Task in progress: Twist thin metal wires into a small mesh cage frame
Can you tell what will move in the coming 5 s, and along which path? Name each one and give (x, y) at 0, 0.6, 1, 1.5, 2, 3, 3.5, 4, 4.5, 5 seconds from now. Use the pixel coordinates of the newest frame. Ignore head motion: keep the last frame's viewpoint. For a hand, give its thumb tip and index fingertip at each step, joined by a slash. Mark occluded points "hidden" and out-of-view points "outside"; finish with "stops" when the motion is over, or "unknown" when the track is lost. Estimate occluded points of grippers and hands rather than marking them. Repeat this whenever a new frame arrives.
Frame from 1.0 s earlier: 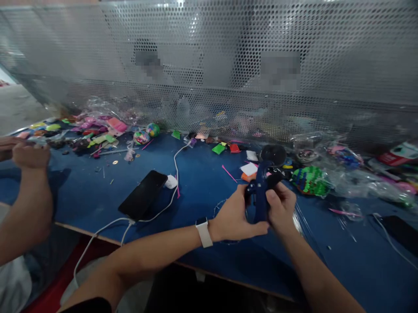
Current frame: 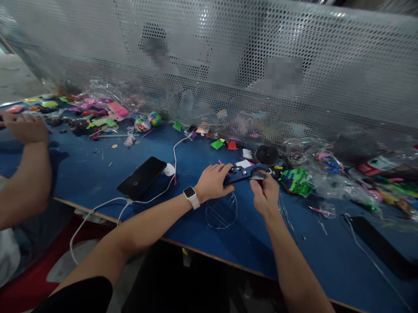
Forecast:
dark blue wire cutters: (243, 172) (239, 172) (236, 170) (235, 169) (233, 169) (220, 150) (247, 180) (249, 186) (245, 187) (242, 185)
thin metal wire piece: hidden hidden (255, 176) (253, 175) (251, 174) (265, 173) (273, 204) (281, 224) (256, 184) (252, 180)
left hand: (231, 185)/(233, 167) (237, 181)/(228, 173) (235, 178)/(227, 170) (235, 177)/(227, 170) (232, 175)/(225, 171) (219, 154)/(217, 168) (242, 182)/(232, 193) (244, 187)/(230, 197) (244, 188)/(224, 194) (241, 186)/(223, 193)
right hand: (250, 179)/(250, 178) (250, 177)/(247, 181) (248, 173)/(248, 175) (249, 173)/(246, 172) (248, 175)/(244, 172) (263, 171)/(265, 166) (250, 189)/(253, 164) (255, 195)/(257, 162) (255, 185)/(258, 175) (251, 178)/(257, 177)

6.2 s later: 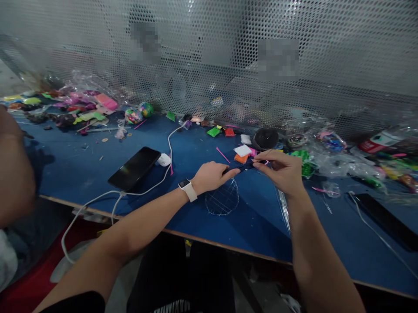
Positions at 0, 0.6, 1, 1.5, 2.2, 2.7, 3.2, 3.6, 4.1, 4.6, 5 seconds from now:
dark blue wire cutters: (240, 169) (241, 168) (241, 168) (241, 167) (238, 162) (237, 158) (210, 144) (197, 144) (199, 153) (190, 144) (182, 137)
thin metal wire piece: (250, 167) (250, 166) (250, 166) (250, 165) (255, 155) (265, 152) (261, 150) (255, 152) (250, 153) (248, 153) (240, 157)
left hand: (241, 169)/(221, 179) (241, 170)/(221, 180) (240, 170)/(221, 180) (240, 170)/(221, 179) (238, 167)/(223, 176) (236, 164)/(222, 167) (212, 150)/(199, 149) (198, 152)/(187, 140) (196, 150)/(193, 145) (180, 144)/(184, 145) (187, 143)/(188, 138)
right hand: (252, 163)/(254, 160) (251, 164)/(253, 160) (251, 164)/(253, 160) (252, 163)/(253, 159) (257, 153)/(256, 156) (270, 146)/(269, 148) (263, 147)/(263, 149) (255, 150)/(255, 150) (249, 152)/(251, 153) (248, 153)/(250, 153) (241, 157)/(240, 156)

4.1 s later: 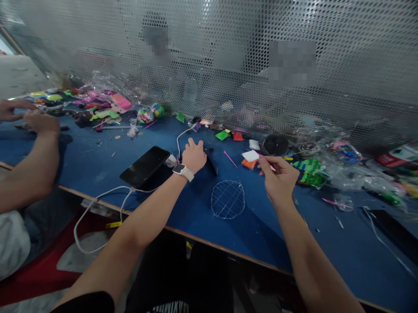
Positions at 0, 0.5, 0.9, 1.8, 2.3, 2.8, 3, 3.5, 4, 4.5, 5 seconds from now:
dark blue wire cutters: (206, 155) (198, 146) (191, 139) stops
thin metal wire piece: (259, 158) (257, 158) (248, 162) (241, 163) (237, 164) (237, 165) (238, 163) (223, 172) (225, 172) (233, 162) (247, 143)
left hand: (203, 152)/(200, 146) (189, 145)/(192, 146) (195, 144)/(196, 140) (238, 167)/(239, 170) (235, 161)/(236, 164) (236, 163)/(237, 165) (236, 159)/(234, 161) (219, 179)/(221, 179) unknown
right hand: (258, 157)/(260, 158) (257, 158)/(258, 159) (249, 162)/(248, 161) (241, 164)/(243, 164) (241, 163)/(243, 165) (241, 163)/(243, 163) (244, 162)/(244, 161) (227, 176)/(221, 170) (225, 175)/(221, 172) (232, 168)/(226, 165) (239, 166)/(235, 162)

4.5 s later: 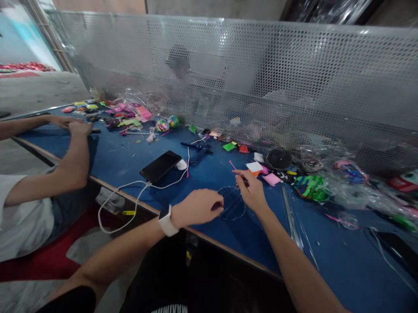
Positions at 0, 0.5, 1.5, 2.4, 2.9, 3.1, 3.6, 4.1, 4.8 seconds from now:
round wire mesh frame: (231, 203) (232, 205) (221, 145) (225, 144) (226, 146) (226, 147) stops
thin metal wire piece: (237, 170) (250, 155) (247, 169) (256, 168) (256, 169) (257, 170) stops
left hand: (220, 208)/(219, 209) (232, 189)/(228, 189) (215, 151)/(210, 150) (222, 149)/(213, 150) (222, 150)/(212, 152) (224, 154)/(211, 153) (228, 159)/(213, 154) (229, 158)/(218, 153) (230, 162)/(227, 154)
right hand: (236, 175)/(230, 173) (242, 174)/(239, 171) (251, 173)/(246, 173) (259, 171)/(254, 171) (259, 171)/(254, 172) (260, 172)/(254, 172) (259, 173)/(255, 173) (262, 173)/(258, 172) (262, 173)/(258, 173)

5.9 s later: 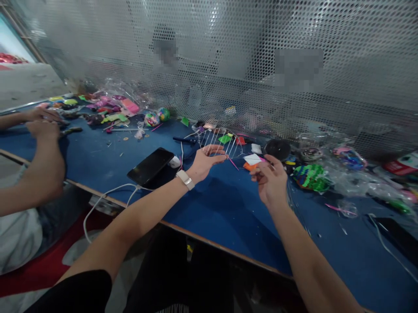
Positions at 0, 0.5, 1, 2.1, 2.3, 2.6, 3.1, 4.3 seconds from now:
round wire mesh frame: (217, 142) (228, 152) (231, 156) stops
thin metal wire piece: (250, 170) (236, 169) stops
left hand: (228, 157)/(222, 150) (236, 169)/(230, 160) stops
right hand: (254, 164)/(262, 157) (236, 168)/(238, 168) (236, 169)/(240, 172) (238, 170)/(242, 170) stops

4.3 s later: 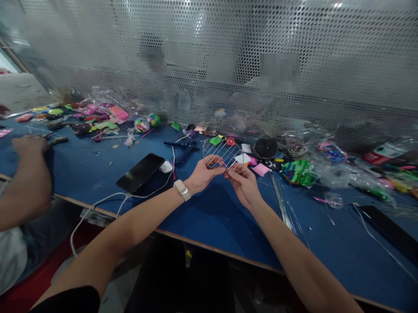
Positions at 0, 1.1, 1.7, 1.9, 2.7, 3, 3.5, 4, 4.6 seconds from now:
left hand: (227, 170)/(220, 161) (230, 170)/(226, 169) (230, 170)/(224, 169) (229, 170)/(224, 169) (229, 168)/(223, 169) (229, 168)/(223, 169) (230, 169)/(223, 170) (230, 170)/(224, 170) (233, 174)/(226, 173)
right hand: (228, 170)/(232, 167) (231, 167)/(235, 166) (230, 167)/(232, 165) (230, 167)/(233, 164) (233, 166)/(240, 171) stops

